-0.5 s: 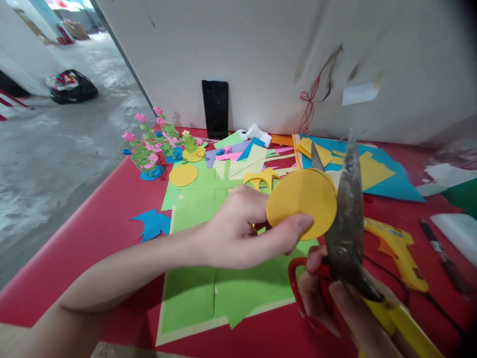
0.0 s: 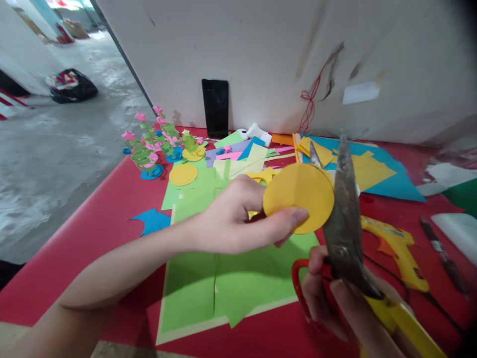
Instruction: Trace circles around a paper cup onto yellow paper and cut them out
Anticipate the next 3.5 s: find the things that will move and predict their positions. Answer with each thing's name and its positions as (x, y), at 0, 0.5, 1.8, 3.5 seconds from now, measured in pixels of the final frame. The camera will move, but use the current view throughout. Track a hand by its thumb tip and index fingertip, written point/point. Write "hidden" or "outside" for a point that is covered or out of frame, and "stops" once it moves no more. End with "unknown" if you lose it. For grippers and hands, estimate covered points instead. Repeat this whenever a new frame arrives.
yellow paper circle: (299, 198) (295, 195) (279, 191) (299, 213)
left hand: (307, 220)/(273, 250) (301, 216)/(262, 242) (285, 209)/(238, 229) (306, 235)/(264, 258)

